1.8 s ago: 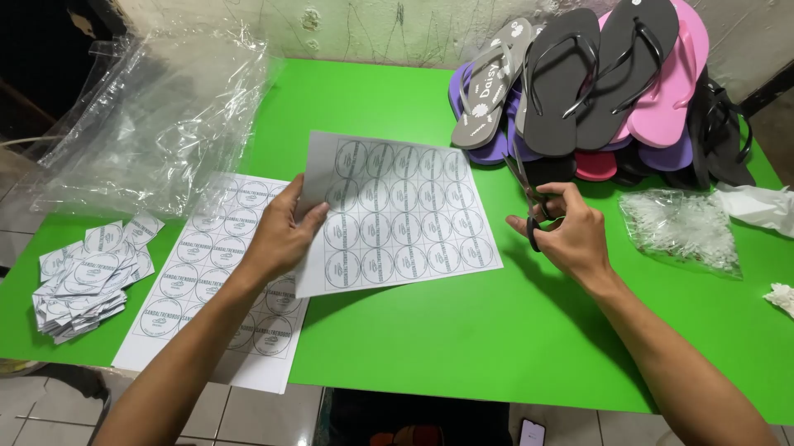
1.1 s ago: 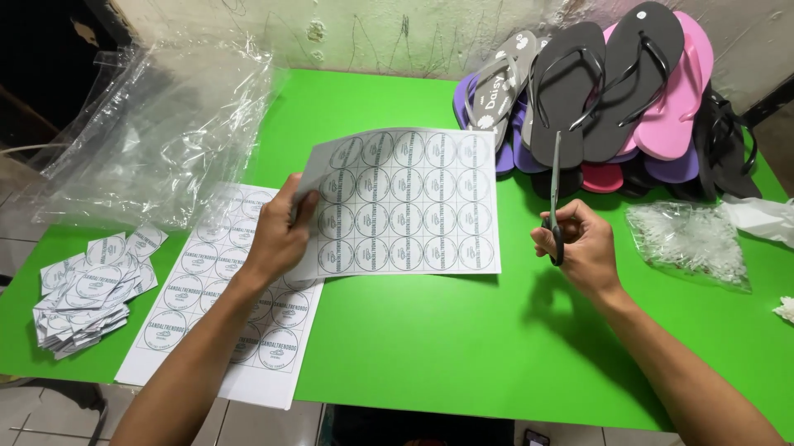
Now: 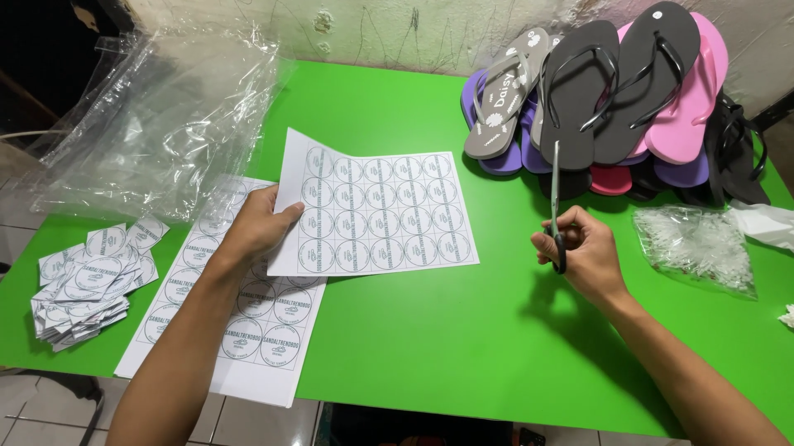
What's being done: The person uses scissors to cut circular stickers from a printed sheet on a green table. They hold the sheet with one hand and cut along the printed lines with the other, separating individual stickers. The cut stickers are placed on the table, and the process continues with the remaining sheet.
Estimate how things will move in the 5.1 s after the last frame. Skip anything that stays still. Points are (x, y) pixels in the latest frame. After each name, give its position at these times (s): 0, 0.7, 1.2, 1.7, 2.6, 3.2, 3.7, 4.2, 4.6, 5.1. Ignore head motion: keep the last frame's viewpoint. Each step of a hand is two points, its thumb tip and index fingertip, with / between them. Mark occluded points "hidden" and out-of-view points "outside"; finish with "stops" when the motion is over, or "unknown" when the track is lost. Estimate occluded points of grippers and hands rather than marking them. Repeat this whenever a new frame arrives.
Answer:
printed sticker sheet: (372, 211) (377, 138) (389, 152) stops
black-handled scissors: (556, 217) (523, 264) (528, 262) (530, 261) (529, 258) (528, 257) stops
left hand: (302, 209)/(305, 199) (285, 176)/(288, 171) (296, 182)/(300, 180) (300, 184)/(304, 180) (297, 186)/(301, 183) (296, 185)/(300, 183) (294, 187)/(296, 183) stops
right hand: (529, 236)/(544, 228) (507, 282)/(511, 266) (508, 279)/(517, 262) (508, 277)/(517, 259) (507, 279)/(517, 261) (505, 282)/(521, 269) (506, 284)/(521, 269) (507, 282)/(520, 266) stops

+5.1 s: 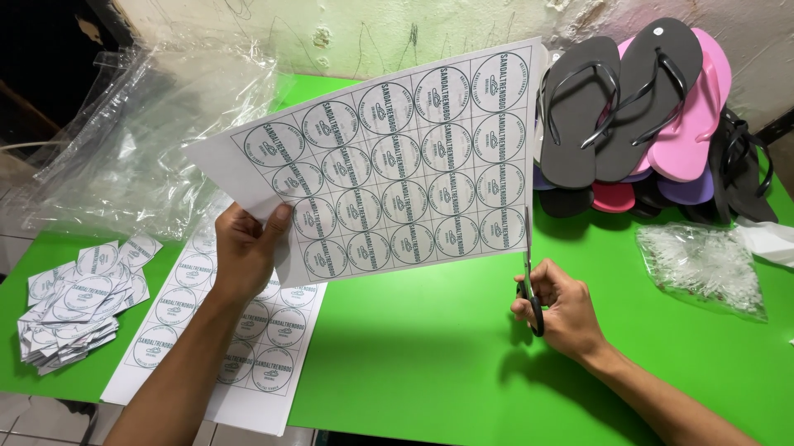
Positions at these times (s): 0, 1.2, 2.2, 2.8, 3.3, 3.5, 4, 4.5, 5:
printed sticker sheet: (383, 176) (400, 189) (400, 190) (400, 190) (400, 189) (402, 194) (412, 205) stops
black-handled scissors: (528, 274) (539, 274) (538, 272) (537, 272) (538, 271) (542, 278) stops
left hand: (285, 212)/(287, 208) (301, 225)/(305, 216) (301, 217)/(305, 210) (298, 221)/(303, 211) (299, 219)/(304, 208) (303, 222)/(308, 209) (311, 231)/(316, 221) stops
right hand: (507, 305)/(518, 285) (514, 304)/(527, 282) (514, 302)/(525, 281) (512, 302)/(524, 281) (512, 302)/(524, 282) (512, 298)/(533, 284) (515, 291)/(536, 285) stops

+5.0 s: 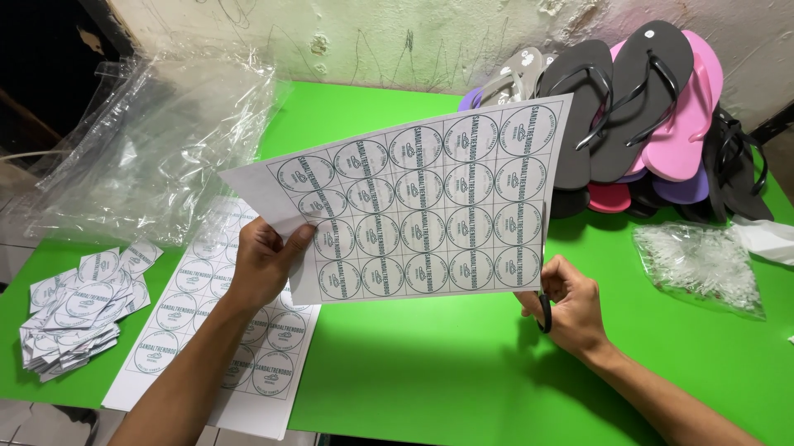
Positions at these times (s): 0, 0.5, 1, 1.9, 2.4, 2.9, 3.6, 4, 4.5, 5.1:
printed sticker sheet: (409, 208) (407, 213) (412, 228) (419, 232) (418, 231) (417, 231) (417, 230) (416, 230) (423, 246) (423, 246)
left hand: (309, 235)/(315, 222) (319, 236)/(321, 236) (333, 233)/(333, 242) (328, 248)/(328, 255) (330, 244)/(330, 250) (326, 248)/(325, 251) (332, 243)/(331, 249) (329, 243)/(330, 247) (338, 247)/(337, 253) (336, 252)/(335, 254)

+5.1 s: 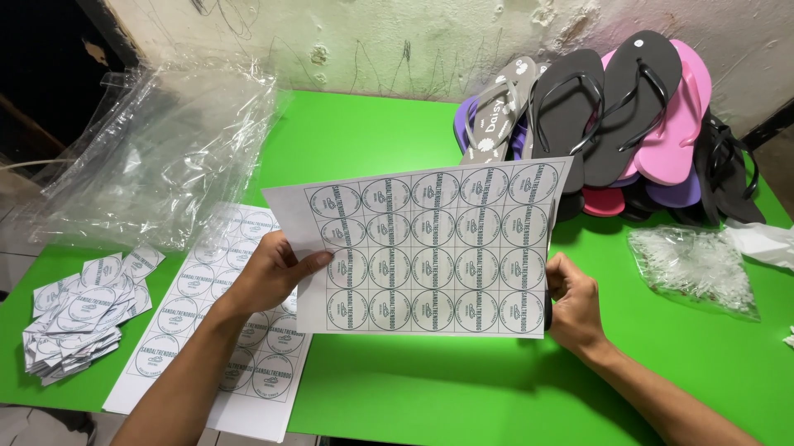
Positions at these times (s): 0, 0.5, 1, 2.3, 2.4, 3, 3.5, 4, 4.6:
printed sticker sheet: (421, 248) (421, 248) (421, 249) (427, 261) (427, 262) (421, 257) (422, 269) stops

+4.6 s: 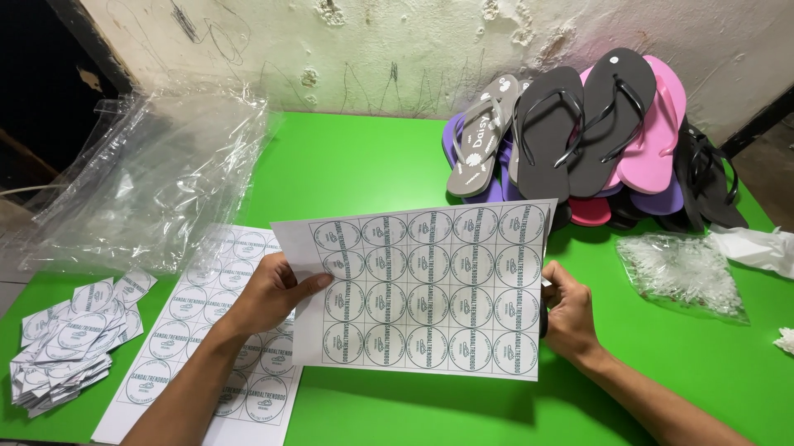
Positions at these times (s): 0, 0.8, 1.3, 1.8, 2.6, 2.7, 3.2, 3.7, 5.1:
printed sticker sheet: (418, 286) (420, 297) (419, 298) (418, 299) (414, 235) (420, 233) (405, 179) (404, 181) (453, 339)
black-handled scissors: (543, 278) (550, 275) (548, 274) (546, 272) (578, 278) (594, 276) (513, 270) (501, 278) (504, 205)
thin white paper strip: hidden (553, 254) (550, 254) (477, 275) stops
left hand: (334, 279)/(333, 283) (340, 280)/(339, 283) (339, 281)/(341, 282) (334, 287)/(332, 290) (339, 255)/(338, 265) (349, 267)/(348, 262) (321, 261)/(330, 253) (328, 261)/(325, 274) (360, 312)/(362, 320)
right hand: (511, 302)/(530, 293) (517, 302)/(538, 293) (511, 301)/(533, 292) (501, 298)/(526, 289) (529, 306)/(552, 275) (546, 299)/(570, 269) (482, 291)/(491, 263) (456, 309)/(471, 247) (491, 242)/(490, 225)

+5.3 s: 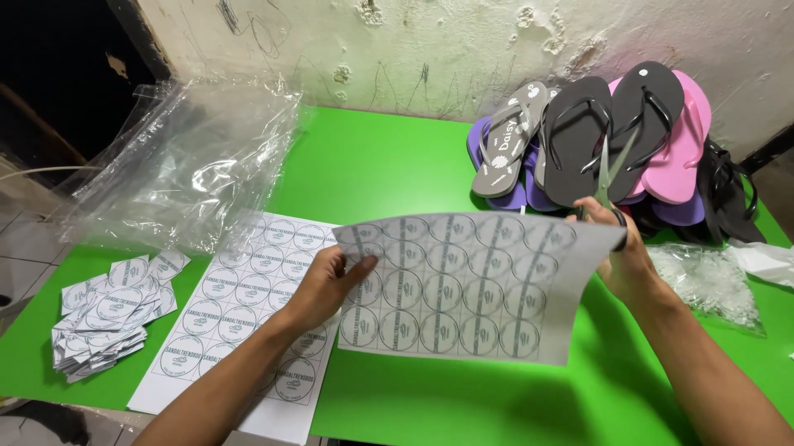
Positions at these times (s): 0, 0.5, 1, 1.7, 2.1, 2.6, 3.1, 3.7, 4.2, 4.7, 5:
printed sticker sheet: (465, 282) (392, 176) (424, 216) (425, 207) stops
black-handled scissors: (604, 193) (548, 288) (536, 305) (533, 307) (533, 307) (535, 305) stops
left hand: (370, 263)/(369, 280) (316, 215)/(308, 244) (360, 246)/(353, 238) (353, 238)/(320, 270) (352, 237)/(327, 263) (354, 238)/(331, 266) (357, 239)/(329, 269) (356, 240)/(339, 262) (354, 240)/(335, 265) (350, 239)/(341, 257) (351, 239)/(347, 251)
right hand: (590, 207)/(572, 203) (529, 311)/(534, 298) (520, 323)/(524, 310) (516, 327)/(529, 315) (517, 326)/(529, 315) (517, 322)/(528, 313) (519, 321)/(528, 312) (517, 321)/(529, 313) (517, 325)/(529, 315) (517, 325)/(531, 317) (517, 325)/(535, 317)

